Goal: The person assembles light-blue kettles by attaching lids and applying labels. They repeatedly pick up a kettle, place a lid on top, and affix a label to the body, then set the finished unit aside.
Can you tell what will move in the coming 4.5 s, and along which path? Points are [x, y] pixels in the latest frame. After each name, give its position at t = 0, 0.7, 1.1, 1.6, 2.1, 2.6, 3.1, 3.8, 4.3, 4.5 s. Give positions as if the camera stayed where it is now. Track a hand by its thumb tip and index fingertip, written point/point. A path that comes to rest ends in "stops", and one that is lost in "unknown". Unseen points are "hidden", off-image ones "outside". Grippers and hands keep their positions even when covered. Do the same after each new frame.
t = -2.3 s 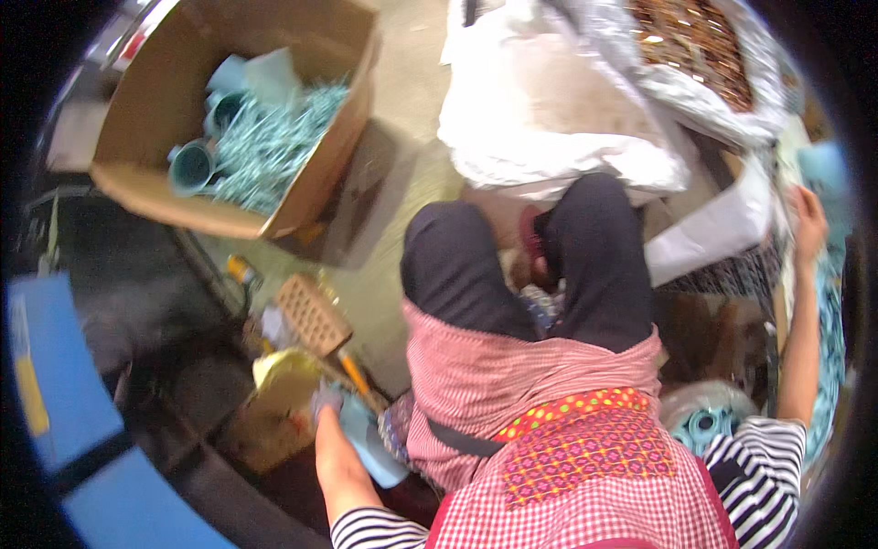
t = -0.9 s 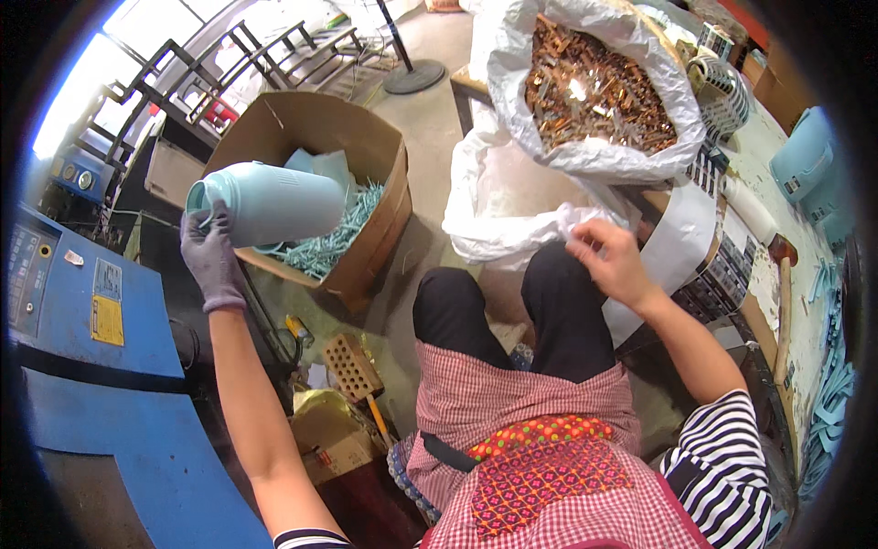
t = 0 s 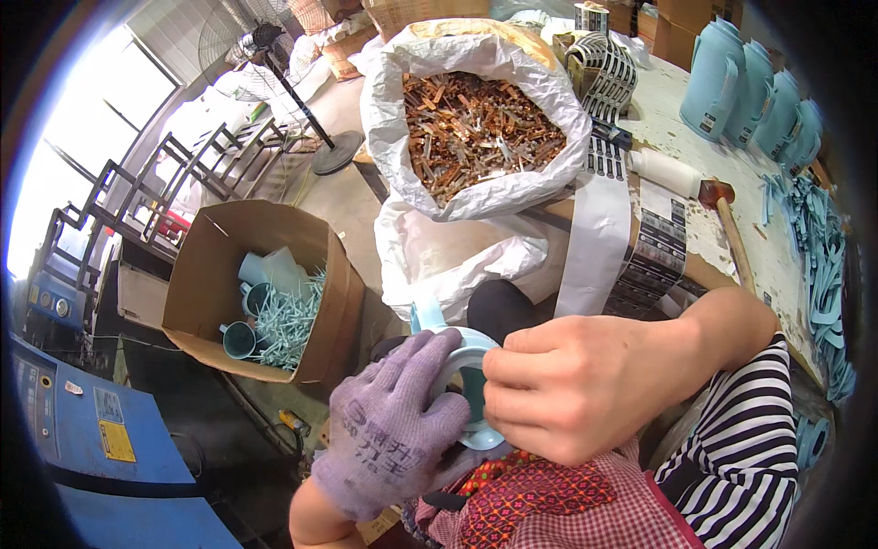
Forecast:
light-blue kettle body: [464, 384] [469, 391] [502, 386] [478, 376] [460, 384] [463, 375] [488, 415] [483, 410] stops
copper trim strip: hidden hidden [509, 138] [480, 212] [445, 433] hidden hidden hidden hidden hidden
left hand: [474, 442]/[441, 409] [470, 464]/[433, 422] [424, 441]/[402, 407] [453, 429]/[454, 417] [475, 459]/[426, 422] [472, 450]/[440, 425] [437, 399]/[437, 391] [433, 369]/[440, 353] [428, 367]/[435, 359] [437, 371]/[431, 363]
right hand: [545, 428]/[543, 400] [556, 341]/[535, 351] [505, 148]/[513, 147] [496, 217]/[502, 215] [464, 436]/[456, 429] [473, 441]/[455, 429] [458, 171]/[455, 166] [456, 354]/[453, 347] [464, 369]/[457, 358] [458, 374]/[454, 353]

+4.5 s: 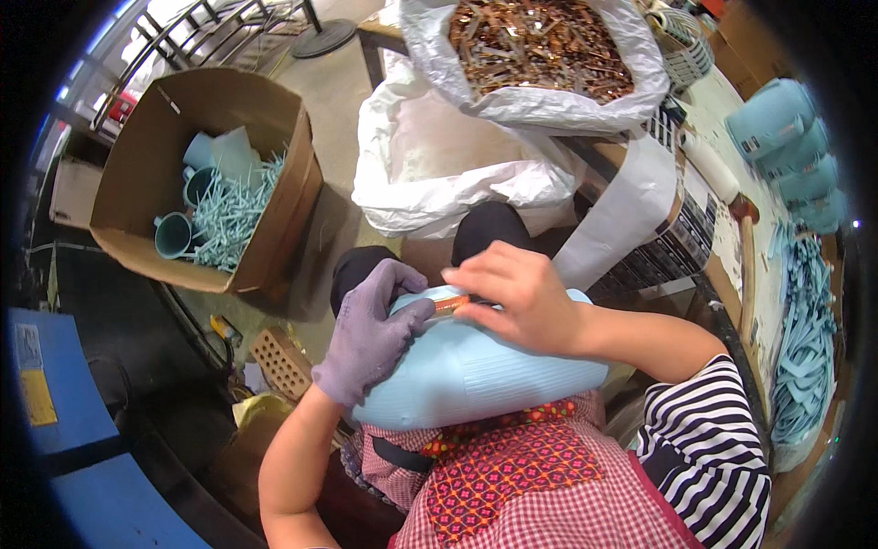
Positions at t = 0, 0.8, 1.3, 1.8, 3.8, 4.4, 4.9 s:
light-blue kettle body: [473, 368] [656, 274] [656, 274] [427, 295] [451, 300] [455, 297] [475, 310]
wooden-handled mallet: [748, 254] [754, 252] [724, 216] [761, 243] [757, 261] stops
copper trim strip: [451, 303] [678, 208] [674, 204] [454, 213] hidden hidden hidden
narrow black brand label: hidden hidden hidden hidden [445, 287] [450, 284] [483, 295]
left hand: [427, 305]/[418, 291] [572, 180]/[577, 174] [578, 168]/[573, 175] [340, 139]/[336, 161] [406, 261]/[388, 223] [415, 267]/[391, 224] [452, 179]/[420, 174]
right hand: [457, 314]/[457, 286] [738, 226]/[753, 201] [690, 211]/[685, 181] [721, 200]/[726, 173] [467, 281]/[467, 283] [471, 275]/[476, 278] [455, 304]/[496, 217]

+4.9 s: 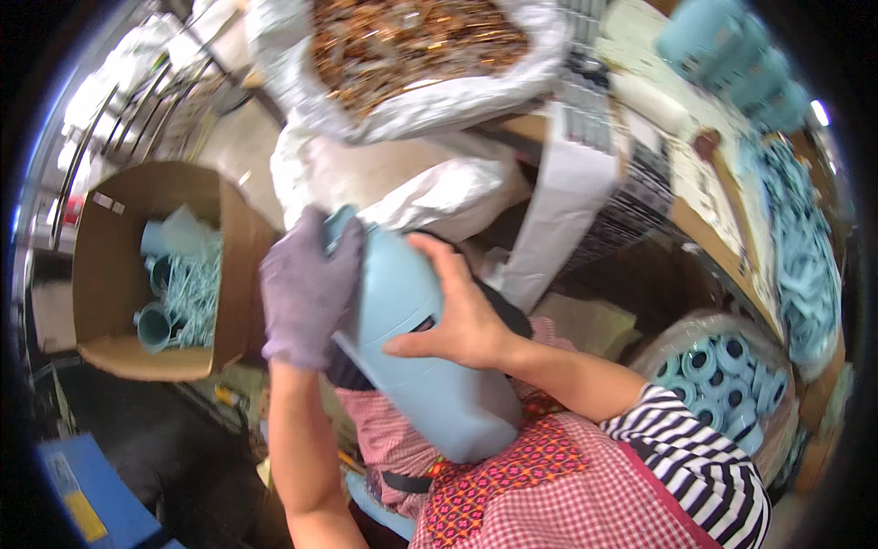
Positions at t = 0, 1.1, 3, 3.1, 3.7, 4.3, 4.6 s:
light-blue kettle body: [418, 343] [414, 339] [345, 319] [351, 319] [439, 322] [420, 338] [413, 331]
round light-blue lid: hidden hidden [633, 412] [631, 407] [689, 352] [615, 283] [628, 267]
copper trim strip: hidden hidden [238, 358] [244, 358] [339, 379] [343, 436] [310, 423]
barcode label: hidden [649, 138] [372, 357] [380, 353] [504, 355] [520, 345] [477, 346]
left hand: [352, 224]/[326, 226] [330, 217]/[326, 237] [221, 310]/[237, 293] [224, 311]/[239, 294] [284, 320]/[314, 297] [258, 391]/[274, 343] [263, 378]/[277, 335]
right hand: [396, 344]/[415, 241] [653, 134]/[654, 126] [620, 424]/[633, 406] [618, 422]/[631, 403] [678, 368]/[688, 355] [620, 342]/[616, 288] [619, 350]/[629, 280]

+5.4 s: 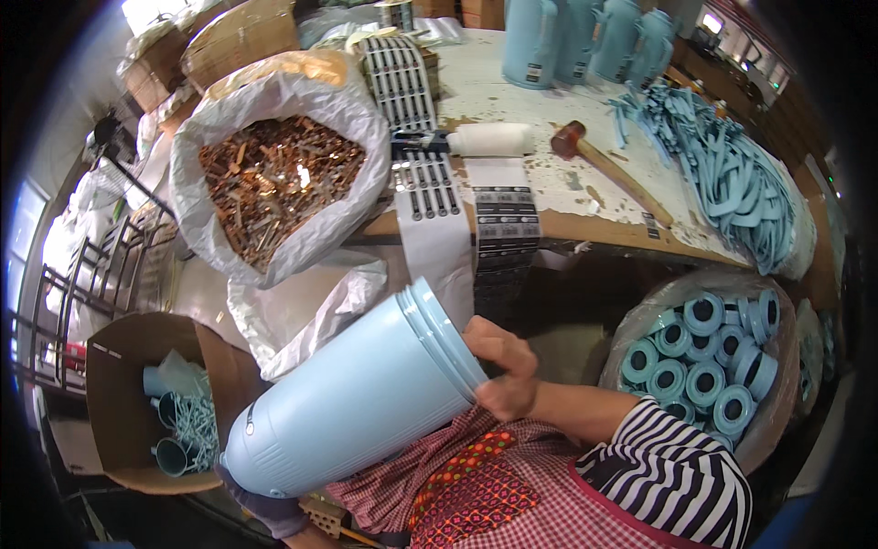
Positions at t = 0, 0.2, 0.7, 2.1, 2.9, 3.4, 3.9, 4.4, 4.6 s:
light-blue kettle body: [343, 401] [371, 408] [359, 406] [325, 450] [341, 380] [505, 58] [516, 45] stops
round light-blue lid: [444, 338] [485, 348] hidden hidden hidden hidden hidden hidden hidden
light-blue carrying handle strap: hidden hidden hidden [214, 354] [379, 529] hidden hidden hidden hidden
narrow black brand label: hidden [281, 423] [295, 468] hidden hidden hidden hidden hidden hidden
left hand: [218, 472]/[230, 444] [229, 474]/[239, 447] [200, 465]/[205, 432] [246, 447]/[251, 439] [274, 445]/[247, 434] outside/[252, 547] outside outside outside
right hand: [487, 379]/[452, 339] [509, 283]/[429, 253] [439, 317]/[427, 311] [302, 401]/[321, 411] [317, 297]/[293, 312] [523, 75]/[529, 73] unknown

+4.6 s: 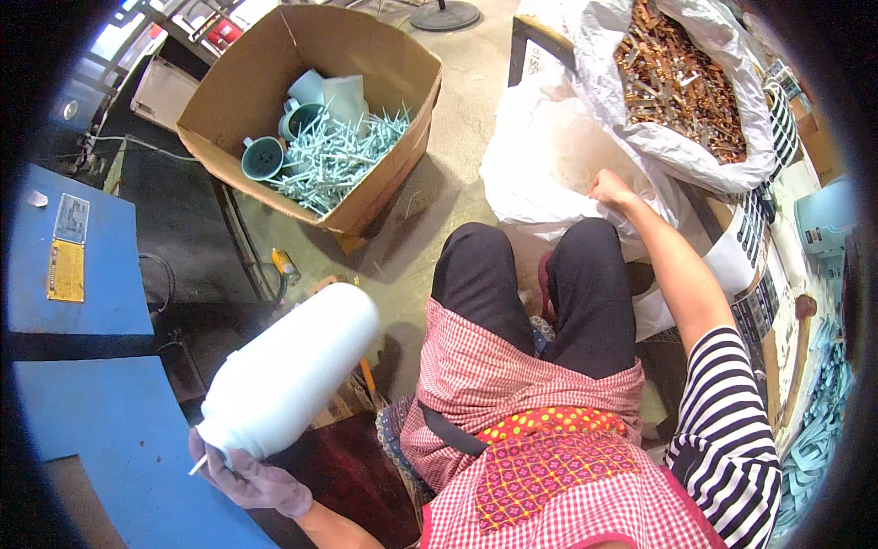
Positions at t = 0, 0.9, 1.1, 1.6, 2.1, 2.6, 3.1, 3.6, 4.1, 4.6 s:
light-blue kettle body: [288, 373] hidden [652, 399] [688, 381] [823, 426] [774, 425] [674, 374] [612, 362] [597, 360] [597, 364]
white sealing ring: hidden [630, 164] [680, 314] hidden hidden hidden hidden hidden hidden hidden
copper trim strip: hidden hidden hidden hidden hidden [802, 355] [675, 355] [597, 396] [574, 415] [571, 418]
left hand: [230, 456]/[209, 434] [237, 183]/[190, 191] [601, 445]/[661, 309] [643, 453]/[659, 396] [439, 339]/[508, 230] [491, 438]/[505, 392] [596, 421]/[601, 392] [568, 422]/[590, 402] [553, 447]/[578, 376] [556, 441]/[571, 375]
right hand: [589, 199]/[591, 197] [630, 193]/[634, 181] [694, 353]/[713, 336] [680, 448]/[694, 422] [815, 318]/[817, 310] [803, 350]/[802, 353] [692, 352]/[685, 329] [599, 417]/[601, 404] [591, 427]/[592, 417] [590, 423]/[589, 418]

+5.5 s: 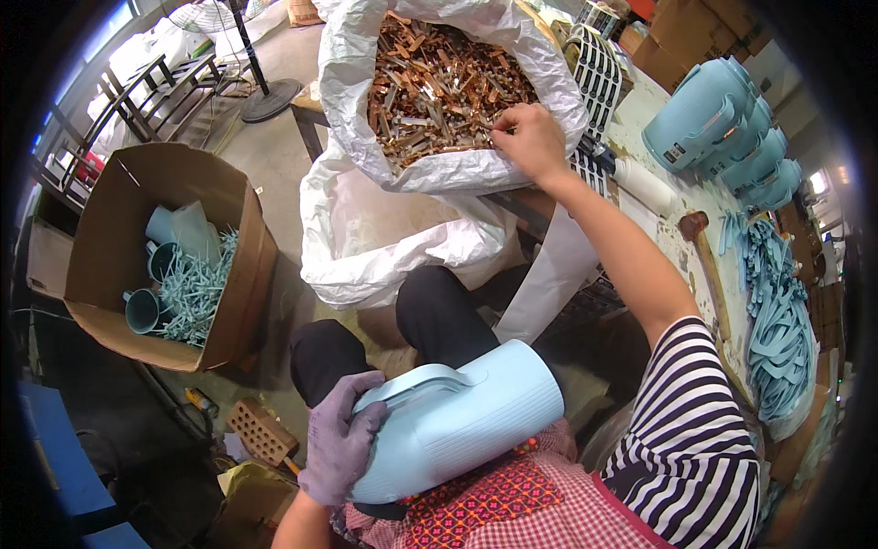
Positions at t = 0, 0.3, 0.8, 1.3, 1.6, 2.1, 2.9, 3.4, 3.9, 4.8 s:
light-blue kettle body: [453, 423] [440, 421] [437, 434] [430, 436] [451, 428] [607, 310] [593, 306] [399, 377] [398, 374] [392, 363]
wooden-handled mallet: [707, 261] [707, 261] [707, 261] [707, 261] [707, 261] [702, 264] [665, 227] [706, 265] stops
copper trim strip: [490, 130] [420, 233] [399, 366] [394, 380] [410, 380] [624, 243] [607, 236] hidden hidden hidden
narrow black brand label: hidden hidden hidden hidden hidden hidden hidden hidden [576, 193] [381, 362]
left hand: [381, 411]/[377, 387] [378, 395]/[375, 370] [378, 374]/[388, 362] [380, 379]/[380, 362] [395, 389]/[388, 362] [518, 220]/[514, 228] [487, 213]/[484, 219] [310, 279]/[309, 287] [332, 266]/[329, 280] [334, 332]/[332, 301]
right hand: [492, 135]/[496, 134] [446, 234]/[463, 239] [416, 371]/[416, 361] [411, 387]/[403, 372] [421, 382]/[434, 370] [690, 231]/[702, 214] [635, 224]/[633, 195] [570, 194]/[572, 183] [573, 194]/[577, 189] [399, 355]/[402, 353]

